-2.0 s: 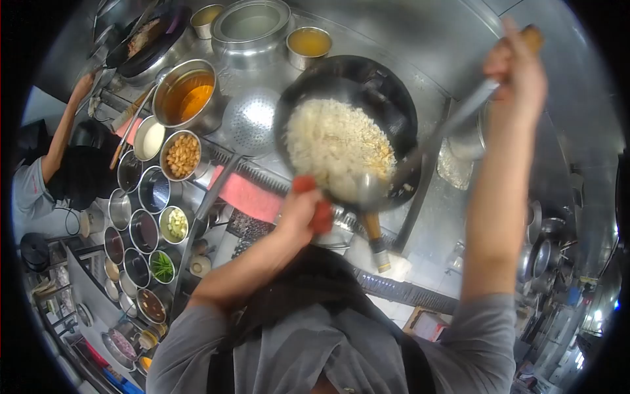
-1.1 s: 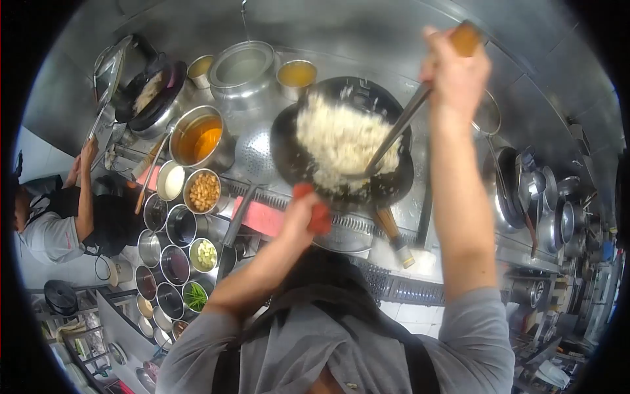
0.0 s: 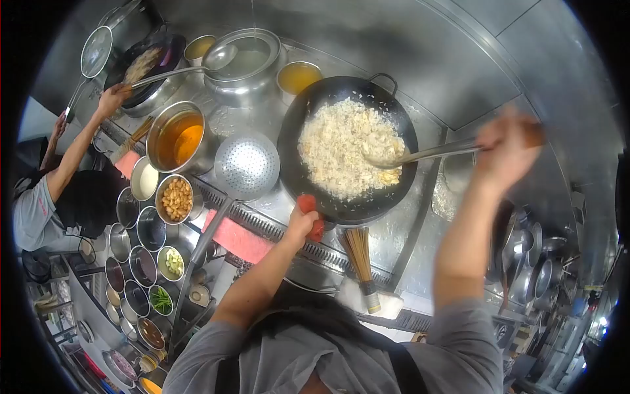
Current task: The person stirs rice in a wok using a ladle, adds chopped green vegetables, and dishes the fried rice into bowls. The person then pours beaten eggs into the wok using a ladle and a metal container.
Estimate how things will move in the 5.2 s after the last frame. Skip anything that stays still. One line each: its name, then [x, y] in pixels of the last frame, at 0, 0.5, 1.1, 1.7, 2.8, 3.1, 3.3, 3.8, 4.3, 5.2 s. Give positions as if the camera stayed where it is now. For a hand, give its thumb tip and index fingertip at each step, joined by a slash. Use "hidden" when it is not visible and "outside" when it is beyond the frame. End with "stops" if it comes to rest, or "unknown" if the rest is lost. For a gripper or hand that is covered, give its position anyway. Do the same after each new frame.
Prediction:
black wok: [348, 150] [346, 150] [347, 151] [349, 151] [346, 151] [347, 150] [344, 149] [345, 149] [347, 151] [336, 196]
long steel ladle with wooden grip: [438, 152] [389, 128] [407, 127] [404, 153] [392, 131] [396, 160] [375, 143] [380, 148] [400, 142] [417, 223]
red cloth: [312, 216] [312, 217] [312, 216] [312, 216] [313, 216] [313, 216] [314, 216] [312, 215] [313, 216] [301, 262]
left hand: [317, 212]/[315, 197] [317, 214]/[315, 198] [317, 214]/[315, 197] [317, 214]/[316, 199] [315, 212]/[313, 197] [316, 213]/[315, 200] [318, 214]/[318, 206] [318, 214]/[314, 207] [316, 212]/[311, 204] [305, 252]/[305, 242]
right hand: [505, 108]/[506, 121] [419, 91]/[426, 102] [428, 75]/[435, 85] [442, 118]/[447, 128] [439, 96]/[442, 104] [458, 107]/[464, 125] [393, 116]/[402, 125] [471, 129]/[476, 145] [447, 107]/[450, 115] [496, 149]/[506, 162]

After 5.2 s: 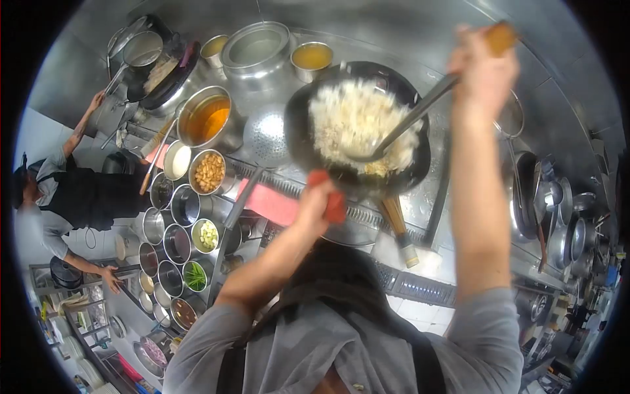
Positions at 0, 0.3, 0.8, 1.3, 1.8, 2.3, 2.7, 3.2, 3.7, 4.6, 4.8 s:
black wok: [356, 130] [351, 152] [352, 140] [368, 116] [369, 114] [368, 115] [367, 116] [359, 140] [357, 142] [368, 111] [367, 115]
long steel ladle with wooden grip: [421, 106] [429, 101] [420, 100] [409, 165] [397, 161] [431, 161] [438, 179] [405, 173] [410, 192] [425, 122] [375, 112]
red cloth: [331, 199] [317, 238] [318, 217] [335, 172] [338, 171] [338, 171] [339, 170] [323, 213] [325, 222] [329, 165] [292, 212]
left hand: [334, 187]/[333, 179] [322, 223]/[320, 209] [324, 202]/[320, 192] [340, 164]/[338, 156] [343, 163]/[345, 156] [343, 160]/[343, 155] [343, 158]/[344, 154] [326, 206]/[324, 194] [329, 217]/[330, 203] [328, 146]/[328, 148] [293, 196]/[292, 194]
right hand: [457, 27]/[472, 36] [459, 23]/[473, 35] [437, 20]/[453, 27] [416, 221]/[428, 207] [390, 223]/[400, 204] [439, 228]/[447, 213] [455, 242]/[462, 226] [430, 233]/[436, 215] [439, 258]/[445, 241] [432, 170]/[439, 158] [392, 162]/[395, 149]

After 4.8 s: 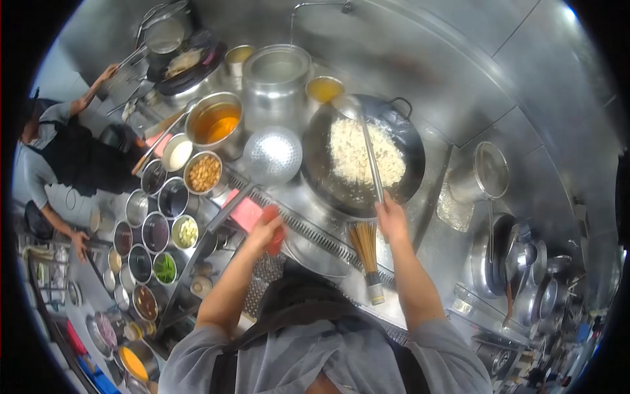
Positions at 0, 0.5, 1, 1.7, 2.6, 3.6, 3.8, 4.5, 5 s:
black wok: [362, 156] [362, 156] [362, 156] [363, 156] [343, 184] [359, 160] [363, 155] stops
long steel ladle with wooden grip: [371, 156] [432, 217] [373, 195] [429, 222] [393, 240] [396, 234] [418, 212] [392, 114] [394, 100]
red cloth: [275, 230] [272, 258] [303, 258] [320, 198] [308, 246] [328, 207] [331, 203] stops
left hand: [280, 216]/[279, 214] [268, 244]/[271, 236] [289, 239]/[313, 231] [330, 187]/[328, 188] [314, 236]/[315, 226] [329, 200]/[332, 193] [333, 198]/[337, 187] [331, 198]/[331, 187] [330, 198]/[329, 186]
right hand: [377, 203]/[382, 192] [460, 267]/[460, 253] [399, 242]/[401, 226] [432, 293]/[440, 279] [416, 309]/[424, 295] [394, 288]/[396, 277] [443, 268]/[449, 258] [407, 98]/[410, 108] [410, 53]/[414, 67]

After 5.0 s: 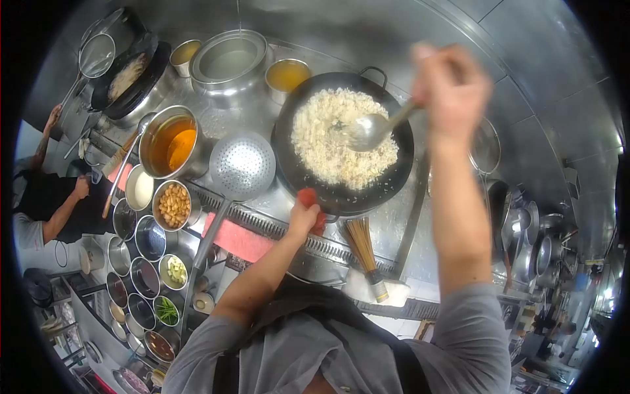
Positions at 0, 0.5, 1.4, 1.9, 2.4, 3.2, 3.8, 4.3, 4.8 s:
black wok: [343, 144] [342, 144] [343, 145] [347, 149] [347, 151] [344, 146] [337, 145] [328, 181] [350, 257]
long steel ladle with wooden grip: [397, 118] [425, 108] [363, 139] [407, 145] [437, 191] [395, 159] [370, 113] [417, 162] [435, 196]
red cloth: [314, 211] [314, 209] [314, 210] [314, 212] [313, 210] [314, 210] [316, 208] [309, 233] [296, 302]
left hand: [316, 207]/[311, 192] [314, 206]/[310, 192] [316, 206]/[311, 193] [317, 203]/[316, 193] [314, 203]/[312, 195] [315, 206]/[313, 197] [318, 203]/[314, 195] [312, 227]/[310, 214] [299, 291]/[297, 277]
right hand: [419, 46]/[424, 67] [503, 68]/[504, 93] [381, 116]/[387, 129] [457, 112]/[455, 128] [518, 159]/[514, 178] [454, 129]/[456, 145] [401, 32]/[408, 50] [468, 12]/[468, 36] [562, 124]/[555, 138]

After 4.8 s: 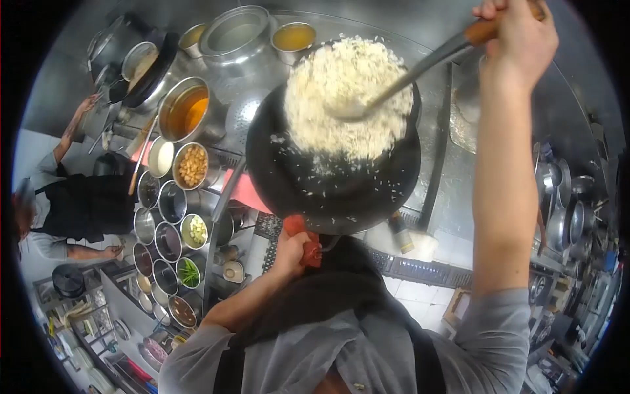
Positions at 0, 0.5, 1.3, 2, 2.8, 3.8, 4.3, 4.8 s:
black wok: [333, 150] [327, 148] [326, 100] [318, 63] [327, 69] [327, 69] [327, 69] [341, 74]
long steel ladle with wooden grip: [413, 73] [418, 80] [400, 54] [337, 21] [348, 28] [322, 50] [367, 53] [386, 26]
red cloth: [307, 243] [306, 231] [313, 200] [323, 147] [262, 243] [249, 252] [264, 200] [324, 151]
left hand: [309, 231]/[307, 216] [310, 224]/[309, 203] [317, 190]/[315, 176] [327, 146]/[324, 133] [271, 250]/[266, 254] [256, 253]/[255, 256] [273, 191]/[271, 185] [330, 137]/[328, 140]
right hand: outside outside outside outside outside [337, 28]/[347, 35] [414, 14]/[419, 27] outside

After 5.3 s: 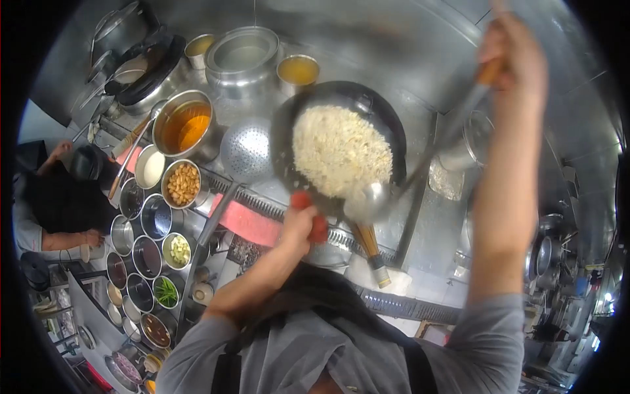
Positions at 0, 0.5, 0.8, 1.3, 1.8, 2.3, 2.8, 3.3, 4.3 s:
black wok: [339, 148] [348, 201] [350, 175] [349, 181] [366, 164] [368, 137] [358, 138] [364, 177] [359, 149]
long steel ladle with wooden grip: [433, 150] [444, 158] [398, 157] [416, 153] [424, 184] [372, 194] [405, 195] [395, 246] [416, 199]
red cloth: [313, 219] [290, 272] [306, 227] [303, 246] [302, 238] [317, 192] [320, 191] [320, 229] [317, 196]
left hand: [317, 207]/[314, 196] [297, 259]/[295, 243] [310, 221]/[310, 214] [308, 241]/[308, 229] [310, 220]/[310, 208] [322, 185]/[323, 176] [326, 178]/[321, 173] [321, 211]/[322, 204] [320, 187]/[321, 179]
right hand: [497, 4]/[497, 25] [548, 94]/[544, 107] [444, 86]/[448, 95] [458, 88]/[464, 100] [464, 200]/[472, 210] [366, 231]/[360, 228] [407, 264]/[417, 243] [432, 301]/[435, 281] [415, 257]/[423, 243]

